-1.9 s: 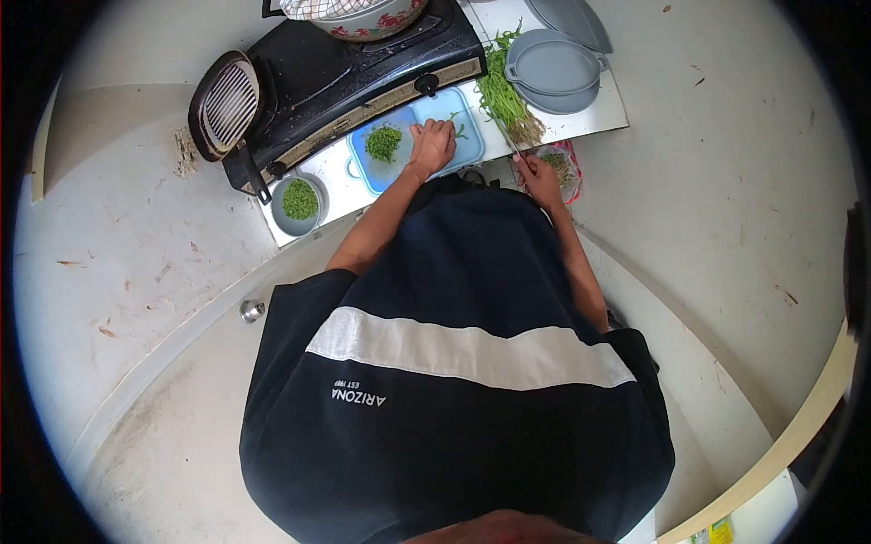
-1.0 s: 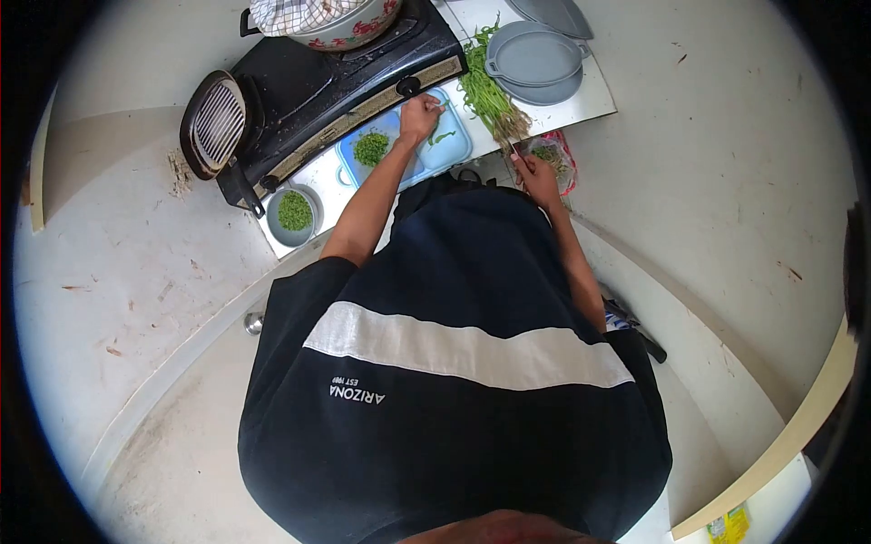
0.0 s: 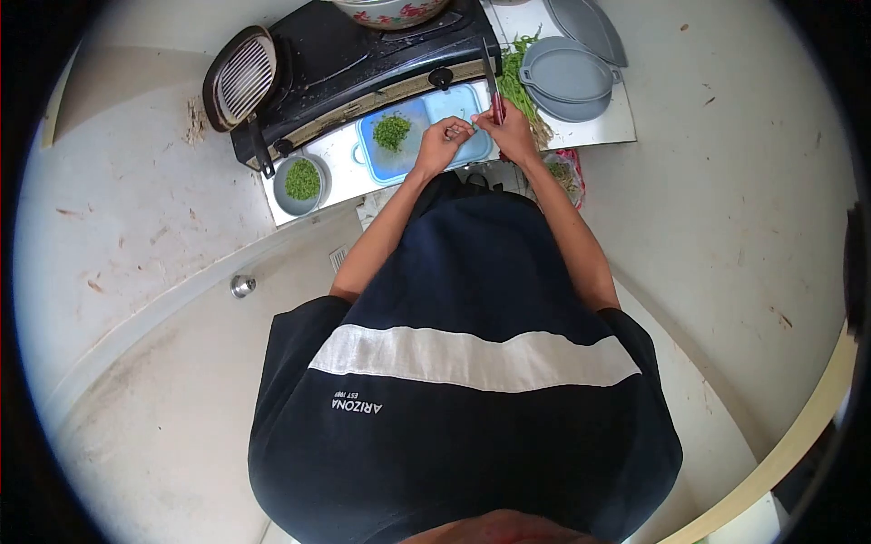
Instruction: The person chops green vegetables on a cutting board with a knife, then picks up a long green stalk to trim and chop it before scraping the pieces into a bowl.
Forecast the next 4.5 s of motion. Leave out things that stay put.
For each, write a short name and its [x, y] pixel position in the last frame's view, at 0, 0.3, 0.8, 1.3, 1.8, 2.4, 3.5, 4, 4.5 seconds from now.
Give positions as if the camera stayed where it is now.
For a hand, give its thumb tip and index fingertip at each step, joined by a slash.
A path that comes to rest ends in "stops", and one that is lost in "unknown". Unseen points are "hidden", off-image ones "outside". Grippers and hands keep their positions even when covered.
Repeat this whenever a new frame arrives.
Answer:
red-handled kitchen knife: [493, 86] [487, 85] [465, 89] [458, 88] [422, 93] [435, 93] [384, 93] [386, 104] [388, 108]
small green vegetable stalk: [472, 125] [462, 128] [441, 117] [421, 106] [383, 103] [398, 118] [377, 138] [375, 147] [381, 158]
left hand: [470, 134]/[470, 130] [458, 132]/[457, 129] [434, 120]/[440, 118] [418, 112]/[422, 110] [377, 111]/[385, 106] [395, 124]/[397, 122] [376, 152]/[380, 150] [376, 156]/[381, 152] [380, 168]/[387, 167]
right hand: [472, 118]/[487, 113] [468, 119]/[482, 117] [448, 123]/[462, 121] [439, 120]/[450, 122] [407, 103]/[406, 107] [413, 128]/[426, 121] [383, 127]/[394, 122] [378, 144]/[387, 136] [385, 146]/[397, 140]

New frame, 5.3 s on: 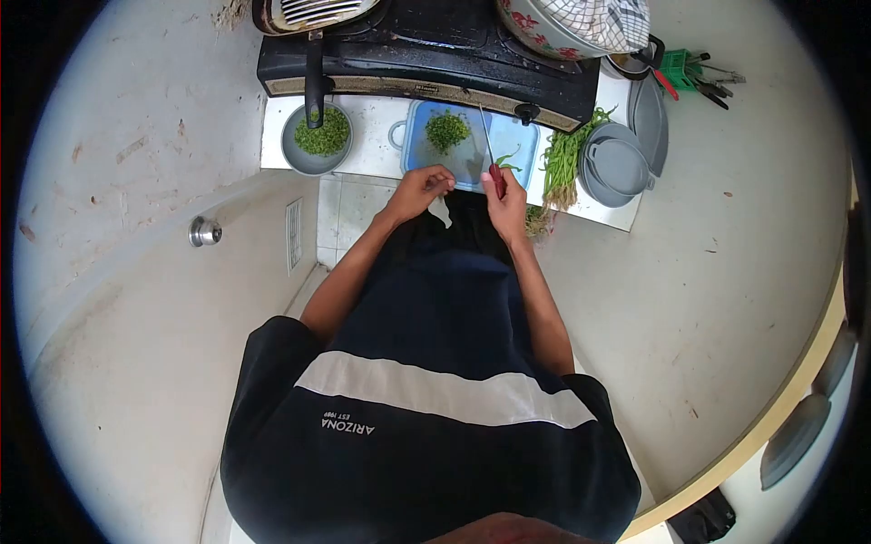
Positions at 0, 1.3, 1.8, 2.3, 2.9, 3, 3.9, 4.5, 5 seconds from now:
red-handled kitchen knife: [491, 155] [463, 147] [461, 152] [452, 152] [459, 147] [464, 145] [467, 160] [454, 177] [447, 170]
small green vegetable stalk: [453, 184] [400, 167] [399, 163] [400, 164] hidden hidden [434, 152] [433, 157] [433, 160]
left hand: [452, 185]/[452, 184] [401, 166]/[405, 164] [402, 164]/[404, 161] [401, 162]/[404, 160] [423, 163]/[423, 144] [433, 165]/[439, 135] [432, 161]/[432, 152] [426, 169]/[432, 163] [421, 175]/[432, 162]
right hand: [483, 179]/[491, 182] [478, 160]/[487, 152] [475, 168]/[482, 162] [465, 168]/[474, 161] [472, 161]/[475, 167] [474, 160]/[473, 168] [478, 179]/[483, 182] [465, 196]/[478, 194] [461, 191]/[471, 190]

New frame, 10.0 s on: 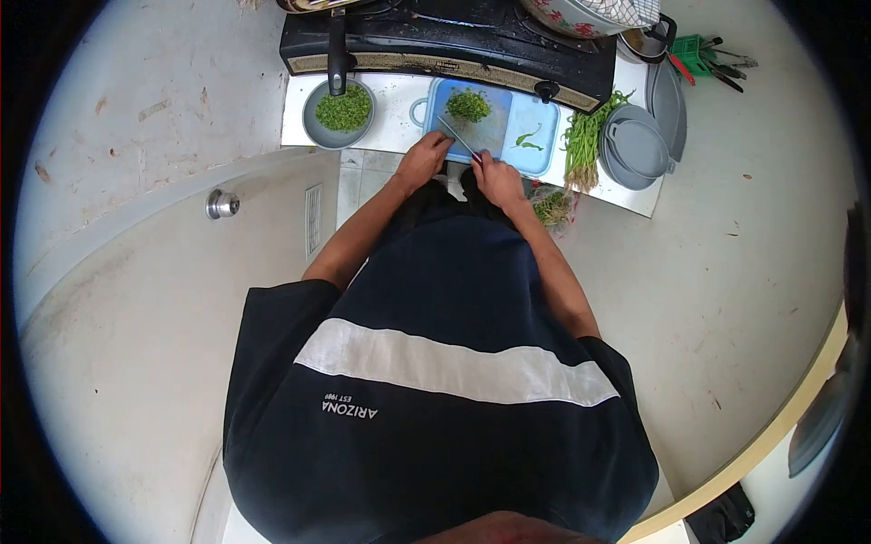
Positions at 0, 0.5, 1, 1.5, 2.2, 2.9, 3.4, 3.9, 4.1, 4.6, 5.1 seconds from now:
left hand: [445, 152]/[453, 141] [445, 152]/[453, 142] [445, 152]/[453, 141] [446, 152]/[452, 143] [444, 153]/[452, 143] [443, 153]/[451, 144] [443, 152]/[450, 143] [443, 141]/[444, 133] [443, 134]/[446, 127] [442, 144]/[448, 137] [441, 145]/[449, 136]

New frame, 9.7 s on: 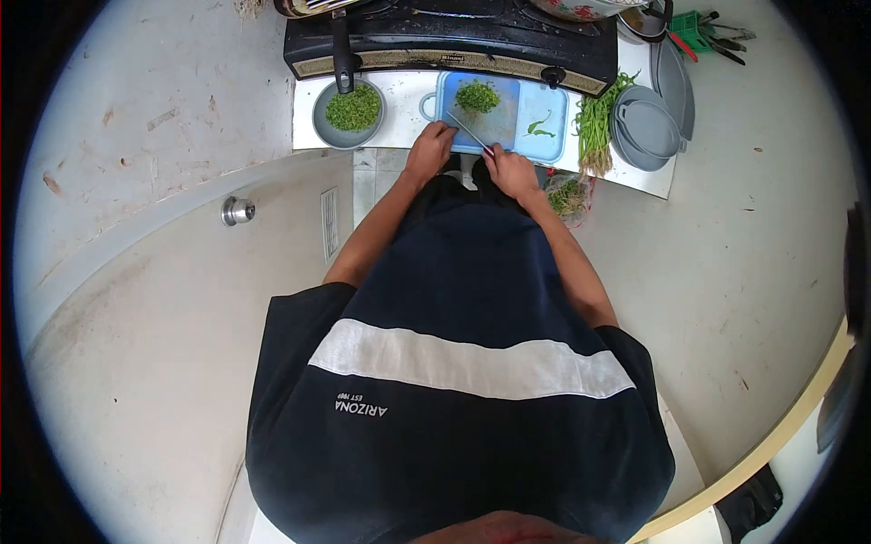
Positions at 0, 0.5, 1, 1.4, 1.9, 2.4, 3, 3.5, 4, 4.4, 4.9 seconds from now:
right hand: [486, 156]/[497, 153] [480, 159]/[492, 156] [485, 159]/[496, 159] [476, 160]/[490, 160] [482, 160]/[494, 161] [472, 159]/[484, 158] [477, 156]/[488, 157] [468, 156]/[481, 157] [491, 145]/[502, 143] [488, 151]/[498, 150] [475, 152]/[487, 152]

